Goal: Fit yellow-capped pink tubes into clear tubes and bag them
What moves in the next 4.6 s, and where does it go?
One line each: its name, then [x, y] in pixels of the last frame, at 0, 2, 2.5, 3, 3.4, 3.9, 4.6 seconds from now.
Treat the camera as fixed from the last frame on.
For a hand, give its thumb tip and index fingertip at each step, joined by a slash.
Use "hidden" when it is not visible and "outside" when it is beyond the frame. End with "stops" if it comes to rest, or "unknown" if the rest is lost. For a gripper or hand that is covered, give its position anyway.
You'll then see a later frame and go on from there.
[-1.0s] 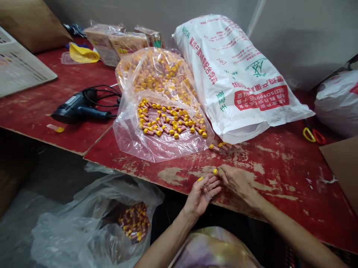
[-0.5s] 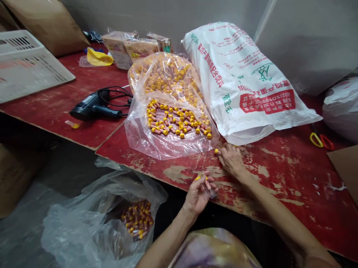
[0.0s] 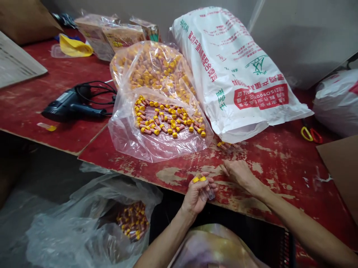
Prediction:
yellow-capped pink tube in clear tube: [222, 145] hidden hidden [219, 156] [215, 165] [208, 181] [210, 186]

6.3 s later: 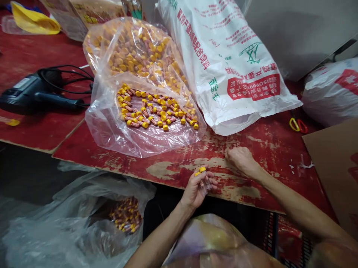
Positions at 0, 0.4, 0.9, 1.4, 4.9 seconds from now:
yellow-capped pink tube in clear tube: [199, 176] [190, 176] [115, 213] hidden hidden
yellow-capped pink tube in clear tube: [204, 174] [196, 174] hidden hidden hidden
left hand: [207, 173]/[207, 167] [199, 171]/[200, 169] [116, 209]/[117, 205] [121, 202]/[122, 202] [193, 134]/[192, 132]
right hand: [228, 156]/[230, 158] [212, 161]/[212, 163] [188, 176]/[186, 173] [190, 133]/[187, 128] unknown

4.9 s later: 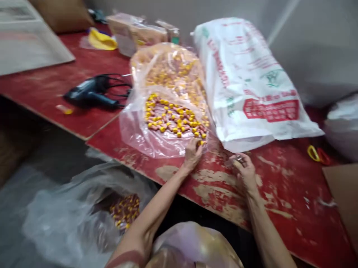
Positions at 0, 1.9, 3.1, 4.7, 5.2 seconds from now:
yellow-capped pink tube: [201, 143] [213, 170] [213, 165] [212, 162] [212, 162]
clear plastic tube: hidden hidden [242, 165] [215, 164] [215, 164]
yellow-capped pink tube: hidden hidden hidden [191, 158] [213, 176]
left hand: [207, 145]/[207, 143] [211, 172]/[209, 165] [215, 169]/[212, 165] [192, 160]/[192, 157] [216, 177]/[215, 174]

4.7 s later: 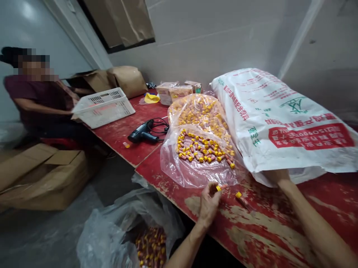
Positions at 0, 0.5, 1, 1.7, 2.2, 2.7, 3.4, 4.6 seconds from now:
yellow-capped pink tube: [219, 188] [246, 211] [247, 216] [241, 207] hidden hidden hidden hidden
clear plastic tube: hidden [263, 213] [255, 216] [247, 212] hidden hidden hidden hidden
yellow-capped pink tube: hidden hidden hidden hidden [235, 221] [249, 209] [248, 218] [243, 217]
clear plastic tube: hidden hidden hidden hidden hidden [286, 207] [256, 225] [249, 225]
left hand: [220, 190]/[220, 186] [248, 213]/[248, 210] [245, 223]/[254, 218] [205, 158]/[204, 157] [233, 220]/[229, 216] [245, 211]/[241, 204] [246, 219]/[250, 215] [238, 205]/[235, 203]
right hand: [263, 164]/[262, 161] [254, 215]/[254, 207] [251, 219]/[253, 220] [260, 199]/[254, 191] [287, 169]/[288, 168] [283, 211]/[281, 206] [251, 223]/[248, 218] [279, 164]/[277, 161]

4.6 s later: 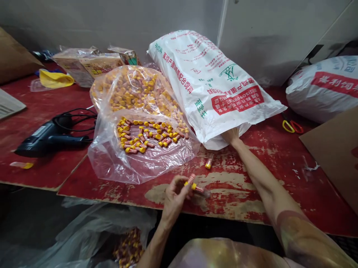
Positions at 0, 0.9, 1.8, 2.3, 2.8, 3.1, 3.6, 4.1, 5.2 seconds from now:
yellow-capped pink tube: [196, 188] [212, 155] stops
clear plastic tube: [202, 192] [214, 160] stops
yellow-capped pink tube: hidden [206, 191] [204, 181] [205, 176] stops
clear plastic tube: hidden [213, 188] [211, 180] [210, 176] stops
yellow-capped pink tube: hidden hidden hidden [191, 171] [209, 184] [208, 182] [204, 178] [202, 187] [198, 177]
clear plastic tube: hidden hidden hidden hidden hidden hidden [219, 175] [209, 189] [205, 179]
left hand: [192, 180]/[190, 179] [205, 186]/[203, 180] [169, 143]/[170, 143] [190, 172]/[187, 167] [208, 187]/[209, 184] [207, 186]/[205, 180] [202, 182]/[197, 177] [200, 189]/[202, 182] [164, 154]/[166, 149]
right hand: [223, 130]/[222, 128] [212, 188]/[206, 184] [206, 181]/[206, 177] [235, 159]/[234, 149] unknown

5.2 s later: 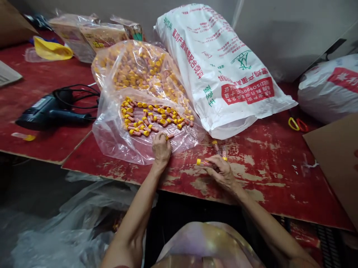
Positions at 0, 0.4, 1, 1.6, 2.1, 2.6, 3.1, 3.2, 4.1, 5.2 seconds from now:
yellow-capped pink tube: [201, 162] [202, 165] [199, 173] [196, 165] [203, 176] [207, 183] [205, 179] [205, 180] [202, 187] [200, 177]
clear plastic tube: [208, 165] [208, 166] [205, 175] [202, 178] [199, 181] [201, 185] [200, 182] [200, 183] [197, 188] [196, 178]
left hand: [167, 139]/[169, 134] [192, 167]/[193, 165] [194, 174]/[193, 177] [199, 172]/[200, 168] [200, 180]/[204, 177] [201, 185]/[207, 184] [201, 182]/[204, 177] [201, 183]/[204, 179] [196, 187]/[200, 186] [193, 175]/[199, 180]
right hand: [208, 167]/[205, 159] [208, 169]/[205, 162] [206, 177]/[200, 173] [205, 176]/[201, 168] [209, 178]/[204, 179] [215, 183]/[213, 187] [210, 182]/[207, 177] [209, 183]/[207, 180] [202, 193]/[206, 188] [205, 181]/[203, 181]

